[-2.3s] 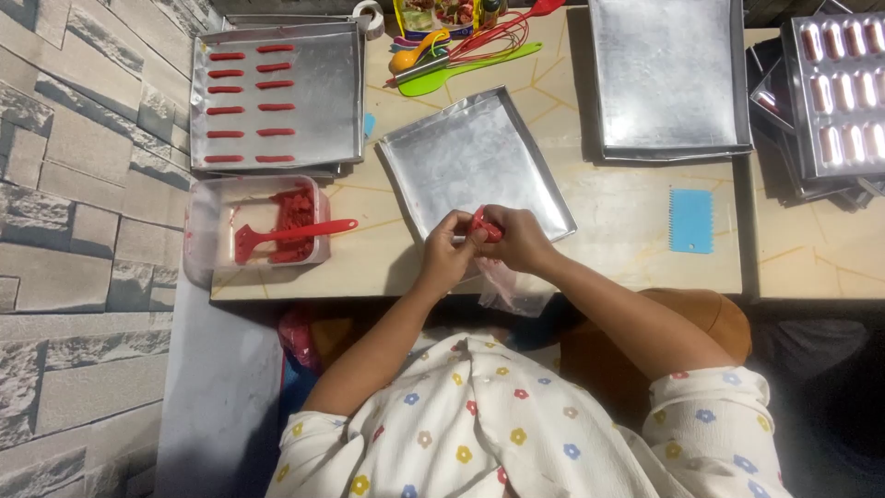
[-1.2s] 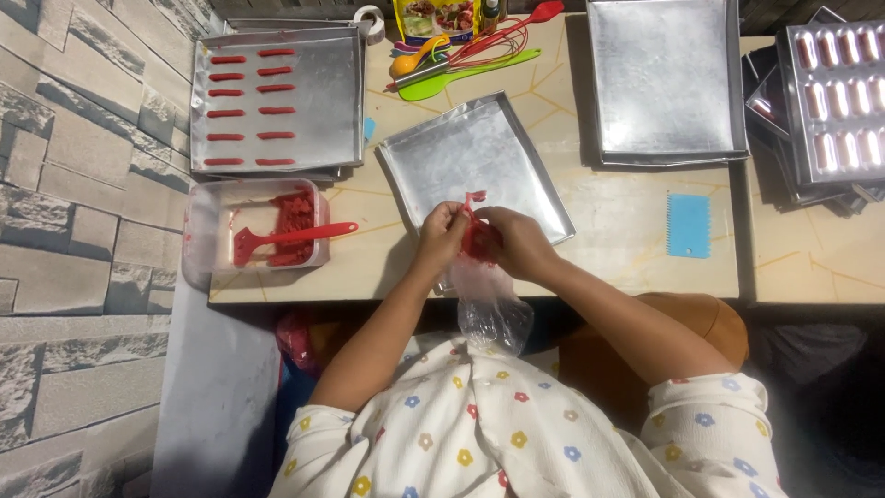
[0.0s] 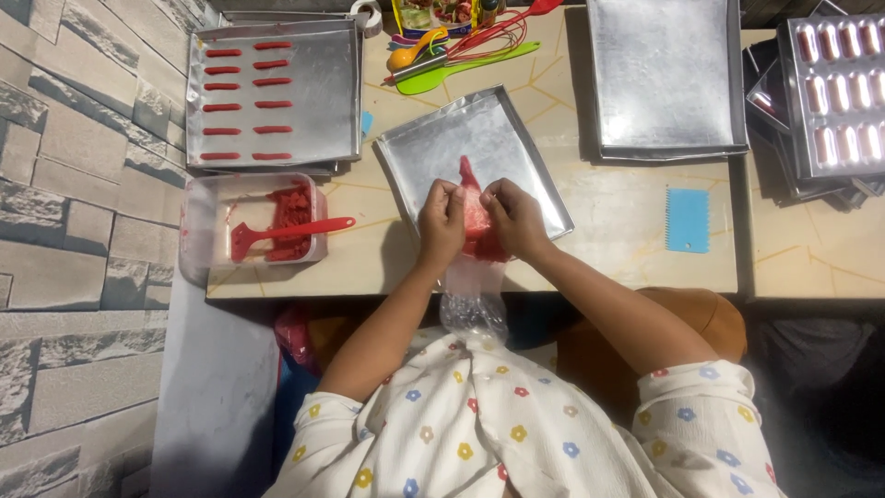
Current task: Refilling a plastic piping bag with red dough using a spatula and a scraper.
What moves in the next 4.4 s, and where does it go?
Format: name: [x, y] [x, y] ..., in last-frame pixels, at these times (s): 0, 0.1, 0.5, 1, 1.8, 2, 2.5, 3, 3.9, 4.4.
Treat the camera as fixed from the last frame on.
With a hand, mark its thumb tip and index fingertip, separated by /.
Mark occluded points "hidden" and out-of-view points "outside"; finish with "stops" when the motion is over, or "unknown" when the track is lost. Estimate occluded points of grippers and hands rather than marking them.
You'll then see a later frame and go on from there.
clear piping bag with red dough: [476, 243] [473, 245] [465, 238] [478, 240] [488, 241] [487, 242] [487, 241] [485, 236] [467, 230] [468, 219]
left hand: [456, 189]/[459, 200] [455, 187]/[460, 195] [441, 174]/[447, 174] [454, 190]/[453, 187] [484, 213]/[476, 196] [482, 211]/[477, 197] [472, 212]/[476, 197] [461, 203]/[470, 196] [412, 178]/[413, 177] [466, 198]/[430, 175]
right hand: [486, 195]/[484, 200] [486, 193]/[485, 199] [467, 211]/[470, 200] [489, 198]/[492, 194] [484, 204]/[484, 202] [483, 204]/[484, 201] [486, 204]/[487, 205] [489, 200]/[486, 199] [483, 207]/[482, 215] [478, 210]/[476, 201]

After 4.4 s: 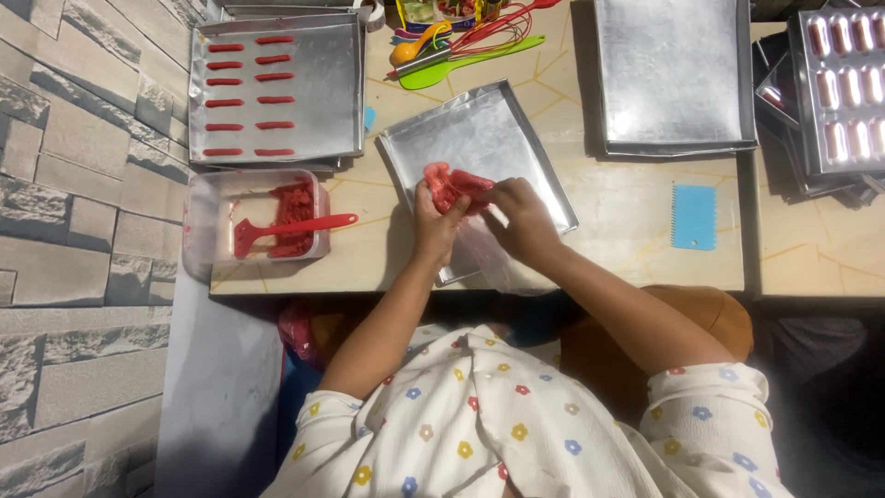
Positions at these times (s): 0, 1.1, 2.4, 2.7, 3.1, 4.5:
clear piping bag with red dough: [472, 216] [486, 225] [486, 227] [489, 240] [484, 240] [494, 236]
left hand: [470, 195]/[434, 170] [474, 188]/[466, 177] [462, 174]/[468, 180] [480, 189]/[478, 182] [463, 176]/[468, 184] [496, 206]/[493, 205]
right hand: [482, 207]/[480, 198] [496, 198]/[492, 197] [492, 188]/[496, 191] [479, 205]/[484, 202] [470, 214]/[477, 217] [506, 165]/[500, 173]

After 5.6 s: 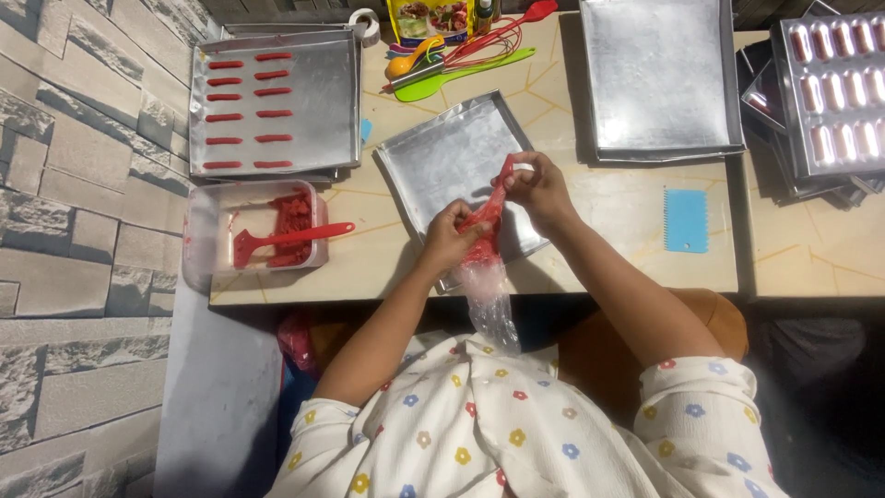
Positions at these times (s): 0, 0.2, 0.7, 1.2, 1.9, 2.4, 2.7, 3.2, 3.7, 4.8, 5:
clear piping bag with red dough: [483, 250] [483, 251] [490, 245] [493, 242] [493, 246] [493, 243] [492, 245] [482, 230] [480, 237] [480, 196] [484, 197]
left hand: [493, 227]/[478, 224] [483, 205]/[482, 205] [479, 200]/[474, 197] [475, 197]/[474, 198] [482, 192]/[475, 191] [479, 183]/[475, 181] [492, 198]/[484, 193] [460, 174]/[463, 178] [444, 170]/[452, 172] [457, 175]/[457, 156] [483, 207]/[486, 174]
right hand: [501, 178]/[511, 158] [485, 185]/[489, 166] [482, 197]/[484, 196] [491, 187]/[486, 191] [479, 192]/[480, 197] [482, 183]/[476, 187] [488, 181]/[489, 190] [477, 210]/[483, 193] [475, 210]/[475, 211] [493, 198]/[498, 199] [488, 212]/[499, 193]

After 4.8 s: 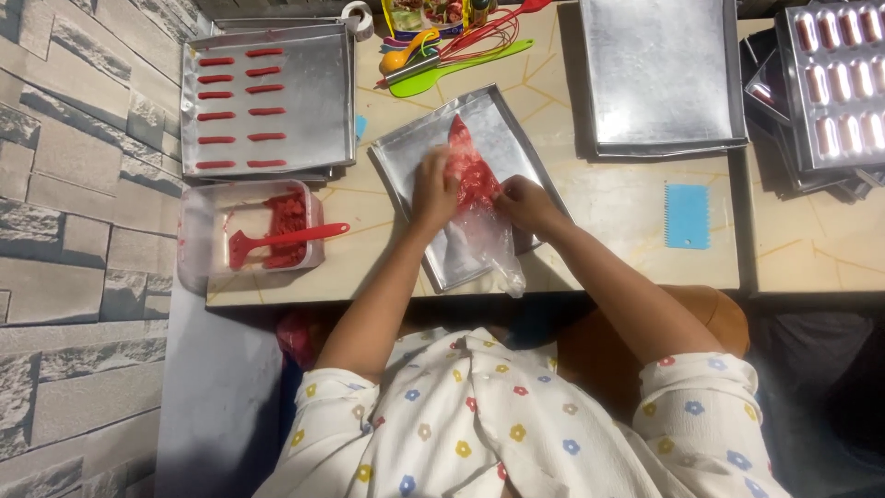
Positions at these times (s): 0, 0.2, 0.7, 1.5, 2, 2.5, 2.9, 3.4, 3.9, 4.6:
clear piping bag with red dough: [477, 192] [481, 194] [475, 195] [477, 195] [472, 194] [472, 192] [471, 193] [494, 205] [498, 206] [493, 213]
rounded blue plastic scraper: [359, 126] [359, 126] [359, 126] [359, 126] [359, 126] [359, 124] [366, 123] [392, 121] [402, 110] [440, 100]
square metal baking tray: [472, 181] [472, 181] [472, 181] [472, 181] [472, 181] [472, 181] [472, 181] [498, 196] stops
left hand: [453, 172]/[453, 152] [481, 203]/[483, 170] [446, 198]/[425, 180] [462, 211]/[474, 194] [406, 151]/[381, 130] [392, 139]/[369, 145] [385, 135]/[369, 138] [418, 154]/[408, 149] [425, 136]/[372, 94] [419, 84]/[420, 77]
right hand: [490, 194]/[496, 195] [486, 209]/[497, 189] [503, 208]/[503, 194] [497, 219]/[488, 190] [496, 208]/[488, 193] [498, 205]/[489, 193] [497, 205]/[490, 193] [513, 220]/[515, 205] [514, 220]/[517, 206] [508, 188]/[508, 174]

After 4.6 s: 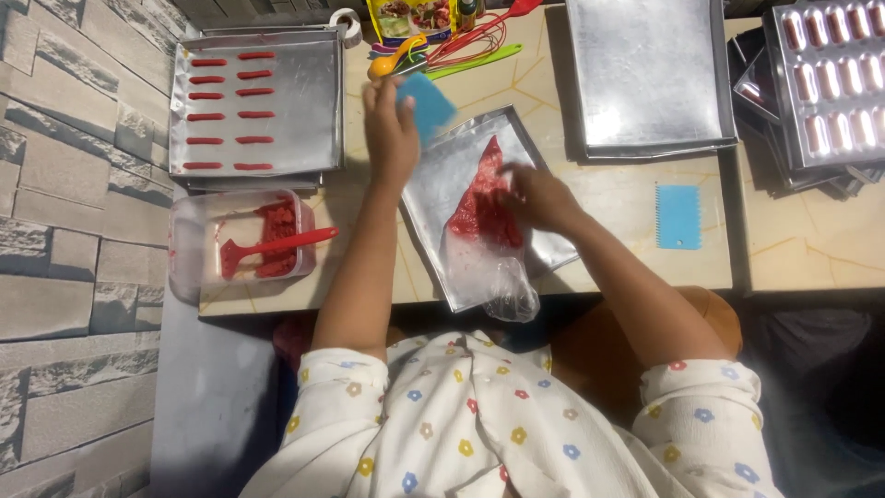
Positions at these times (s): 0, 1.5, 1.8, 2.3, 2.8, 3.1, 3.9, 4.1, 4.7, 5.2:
clear piping bag with red dough: [484, 217] [486, 240] [485, 234] [493, 226] [493, 234] [492, 232] [489, 209] [487, 208] [478, 235] [485, 229]
rounded blue plastic scraper: [426, 107] [463, 215] [465, 199] [468, 178] [481, 215] [482, 199] [460, 232] [459, 228] [458, 210] [461, 195]
left hand: [405, 90]/[406, 83] [503, 296]/[498, 287] [502, 293]/[511, 272] [500, 295]/[513, 273] [501, 294]/[506, 282] [496, 299]/[502, 284] [503, 295]/[506, 284] [501, 293]/[503, 282] [500, 296]/[506, 279] [499, 295]/[509, 274]
right hand: [498, 192]/[498, 178] [476, 221]/[467, 208] [478, 204]/[472, 195] [479, 181]/[474, 174] [490, 218]/[485, 211] [494, 204]/[488, 193] [475, 230]/[468, 222] [474, 230]/[464, 220] [473, 212]/[464, 201] [476, 195]/[471, 188]

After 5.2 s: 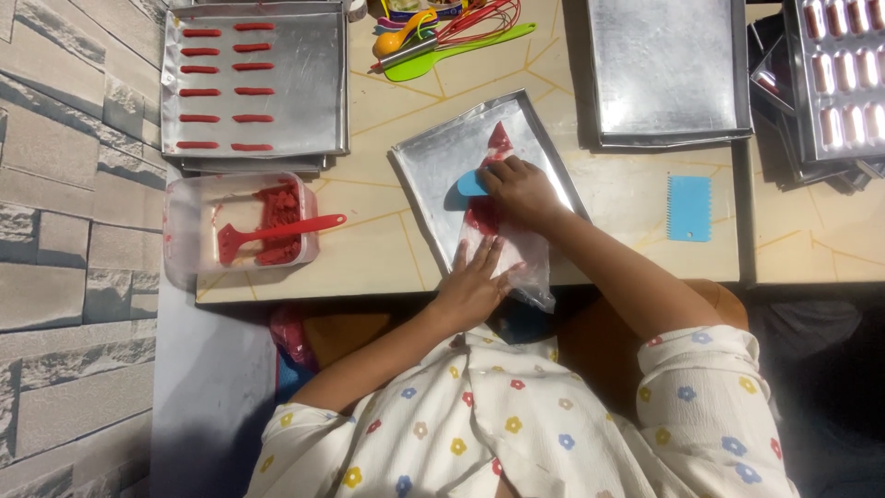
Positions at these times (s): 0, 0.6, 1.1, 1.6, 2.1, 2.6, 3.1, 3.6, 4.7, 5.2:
rounded blue plastic scraper: [474, 183] [479, 171] [494, 155] [492, 206] [483, 201] [482, 183] [483, 166] [497, 148] [475, 165] [507, 145]
left hand: [511, 286]/[520, 264] [509, 286]/[516, 266] [508, 284]/[515, 267] [517, 290]/[536, 264] [507, 292]/[519, 278] [508, 292]/[518, 280] [510, 290]/[517, 280] [511, 284]/[528, 266] [510, 292]/[516, 281] [473, 240]/[444, 206]
right hand: [488, 182]/[483, 175] [489, 174]/[482, 166] [510, 156]/[501, 153] [508, 208]/[497, 203] [499, 200]/[492, 196] [494, 186]/[488, 176] [501, 168]/[490, 160] [510, 153]/[504, 149] [492, 165]/[488, 160] [522, 156]/[517, 153]

